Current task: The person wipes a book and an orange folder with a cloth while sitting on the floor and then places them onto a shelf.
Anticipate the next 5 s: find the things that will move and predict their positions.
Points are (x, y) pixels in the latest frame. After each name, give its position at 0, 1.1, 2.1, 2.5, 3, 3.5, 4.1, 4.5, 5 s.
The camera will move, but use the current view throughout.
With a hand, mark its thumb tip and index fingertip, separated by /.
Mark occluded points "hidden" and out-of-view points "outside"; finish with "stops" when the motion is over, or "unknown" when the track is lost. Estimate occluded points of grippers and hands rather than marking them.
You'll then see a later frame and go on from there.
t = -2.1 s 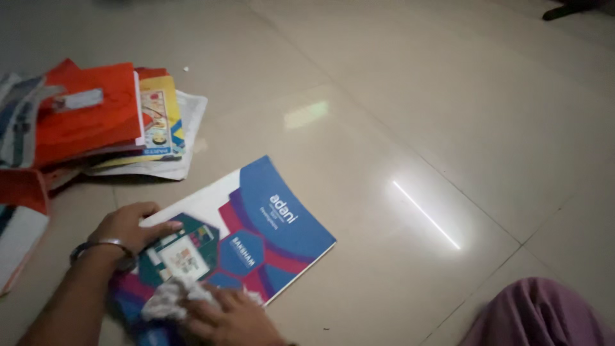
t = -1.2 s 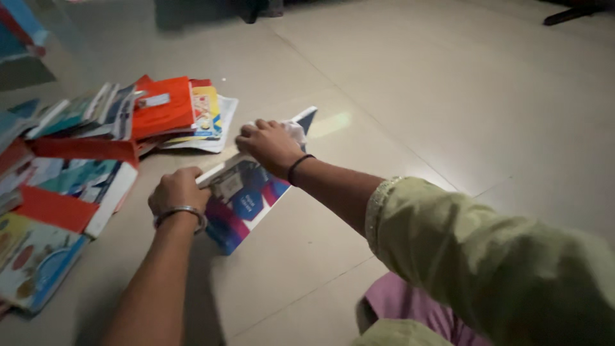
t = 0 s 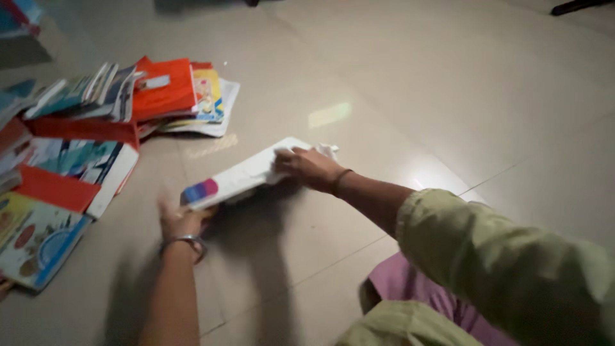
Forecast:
blue and white Adani book: (248, 173) (288, 190) (273, 197) (274, 187) (269, 194) (284, 194) (268, 198) (261, 201) (268, 197)
white cloth: (303, 157) (264, 206) (282, 188) (243, 200) (308, 159) (223, 189) (272, 140) (287, 138) (323, 160)
left hand: (203, 202)/(175, 186) (237, 211)/(234, 219) (219, 207)/(205, 224) (228, 230)/(220, 216) (226, 220)/(218, 207) (220, 216)/(224, 218) (225, 227)/(203, 217) (221, 225)/(200, 217) (219, 223)/(199, 215)
right hand: (288, 174)/(278, 170) (257, 236)/(245, 216) (278, 197)/(270, 179) (238, 232)/(228, 217) (301, 177)/(300, 162) (220, 225)/(208, 206) (263, 157)/(260, 146) (279, 153)/(275, 140) (314, 179)/(313, 162)

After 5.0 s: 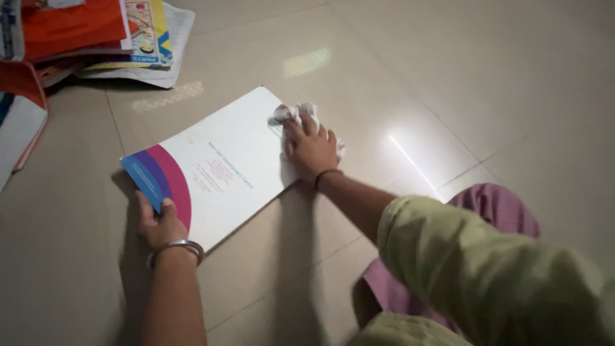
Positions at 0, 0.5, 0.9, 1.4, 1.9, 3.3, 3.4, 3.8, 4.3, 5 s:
blue and white Adani book: (231, 165) (240, 159) (233, 151) (238, 155) (225, 160) (239, 173) (228, 176) (228, 143) (207, 117) (169, 100)
white cloth: (300, 120) (200, 172) (205, 132) (191, 130) (236, 135) (189, 174) (203, 144) (95, 51) hidden outside
left hand: (167, 199)/(140, 189) (181, 195)/(159, 185) (174, 175)/(139, 167) (163, 174)/(144, 169) (150, 175)/(138, 173) (190, 197)/(161, 186) (178, 202)/(151, 177) (140, 196)/(96, 155) (125, 201)/(87, 162) (55, 187)/outside
right hand: (289, 144)/(288, 122) (198, 214)/(184, 187) (217, 159)/(198, 145) (201, 164)/(187, 142) (256, 163)/(231, 142) (204, 186)/(186, 165) (222, 164)/(196, 149) (158, 144)/(93, 88) outside (92, 41)/(60, 2)

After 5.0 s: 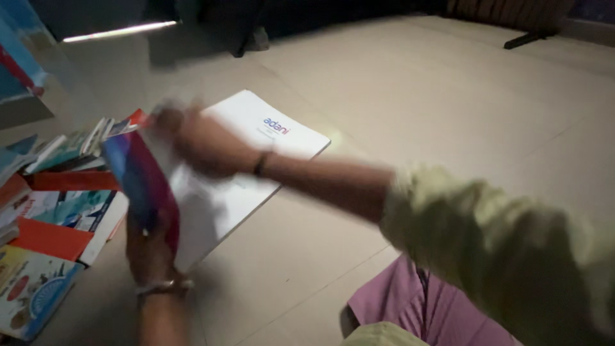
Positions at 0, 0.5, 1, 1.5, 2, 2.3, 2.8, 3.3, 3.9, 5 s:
blue and white Adani book: (216, 168) (171, 177) (185, 142) (172, 162) (185, 163) (175, 170) (76, 183) (56, 168) outside hidden
white cloth: (173, 117) (287, 148) (244, 118) (199, 127) (174, 99) (250, 127) (198, 232) stops
left hand: (165, 211)/(137, 196) (119, 223)/(95, 204) (120, 162)/(125, 192) (154, 164)/(140, 151) (136, 188)/(114, 170) (113, 189)/(103, 173) outside outside outside unknown
right hand: (188, 146)/(176, 133) (270, 115)/(272, 120) (210, 106)/(207, 88) (191, 160)/(177, 159) (159, 108)/(150, 100) (240, 125)/(241, 126) (230, 132)/(234, 140) (159, 92)/(169, 121) (85, 63)/(87, 69) unknown

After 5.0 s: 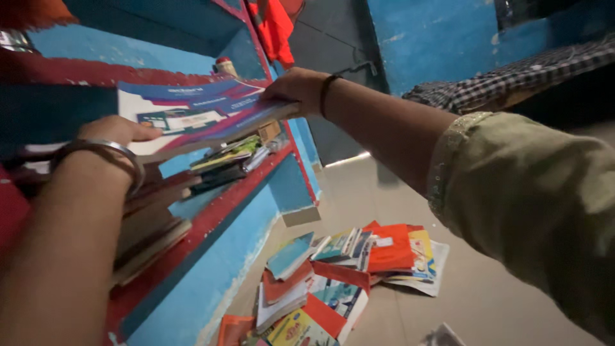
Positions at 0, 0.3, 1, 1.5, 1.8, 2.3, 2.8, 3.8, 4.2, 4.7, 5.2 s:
blue and white Adani book: (197, 111) (177, 111) (128, 112) (137, 127) (124, 107) (121, 99) (118, 116) (113, 138) (110, 143) (123, 135) hidden
left hand: (156, 126)/(149, 135) (130, 109)/(125, 121) (43, 99)/(62, 95) (88, 130)/(21, 115) (87, 112)/(65, 119) (84, 111)/(57, 103) (95, 121)/(80, 109) (108, 150)/(62, 123) (92, 156)/(79, 122) (176, 175)/(164, 134) (293, 217)/(285, 183)
right hand: (262, 106)/(256, 95) (263, 110)/(248, 94) (190, 110)/(202, 105) (183, 133)/(193, 127) (164, 97)/(179, 109) (129, 112)/(125, 92) (155, 119)/(127, 107) (144, 166)/(122, 123) (102, 183)/(107, 128) (182, 184)/(172, 140) (298, 222)/(291, 184)

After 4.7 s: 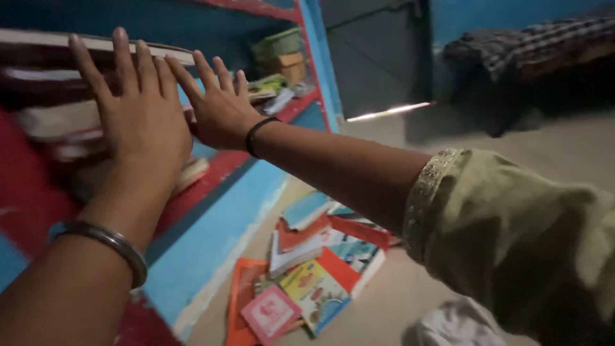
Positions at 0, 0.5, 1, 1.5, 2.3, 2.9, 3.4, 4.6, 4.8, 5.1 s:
white cloth: (459, 327) (459, 327) (459, 327) (495, 324) (473, 253) (449, 212) (431, 220) (472, 212) (474, 209) (484, 213)
orange folder with white label: (441, 204) (441, 204) (441, 204) (441, 204) (441, 204) (441, 204) (441, 204) (435, 199) (431, 201) (448, 236)
left hand: (176, 106)/(157, 49) (314, 168)/(308, 127) (404, 258)/(392, 224) (443, 324)/(453, 314) (407, 264)/(402, 251) (359, 237)/(335, 204) (356, 255)/(327, 243) (404, 231)/(412, 213) (410, 232)/(415, 221) (424, 269)/(437, 263)
right hand: (185, 118)/(170, 59) (319, 174)/(315, 129) (404, 264)/(396, 219) outside/(451, 295) (414, 273)/(418, 249) (381, 223)/(393, 206) (404, 233)/(412, 213) (446, 226)/(442, 221) (465, 212)/(460, 208) (467, 210)/(460, 204)

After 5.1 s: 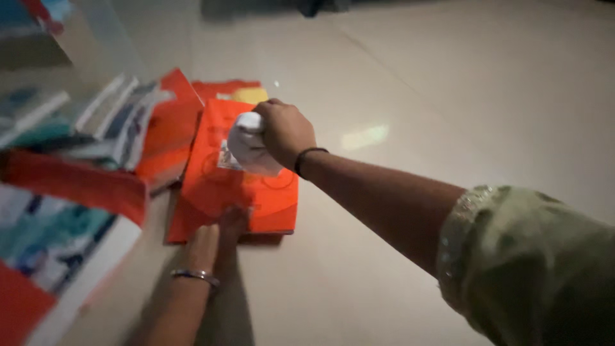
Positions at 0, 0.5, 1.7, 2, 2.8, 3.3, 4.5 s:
white cloth: (250, 144) (264, 239) (279, 257) (289, 257) (300, 270) (342, 237) (242, 272)
orange folder with white label: (238, 173) (296, 226) (311, 301) (311, 301) (311, 299) (301, 312) (315, 311)
left hand: (225, 218)/(242, 203) (245, 275)/(264, 262) (282, 251)/(278, 246) (253, 307)/(217, 306) (248, 327)/(231, 296) outside/(226, 310) outside/(243, 314)
right hand: (263, 125)/(255, 116) (278, 278)/(266, 233) (258, 270)/(267, 238) (276, 275)/(261, 236) (299, 302)/(285, 270) (340, 261)/(323, 233) (261, 306)/(230, 274)

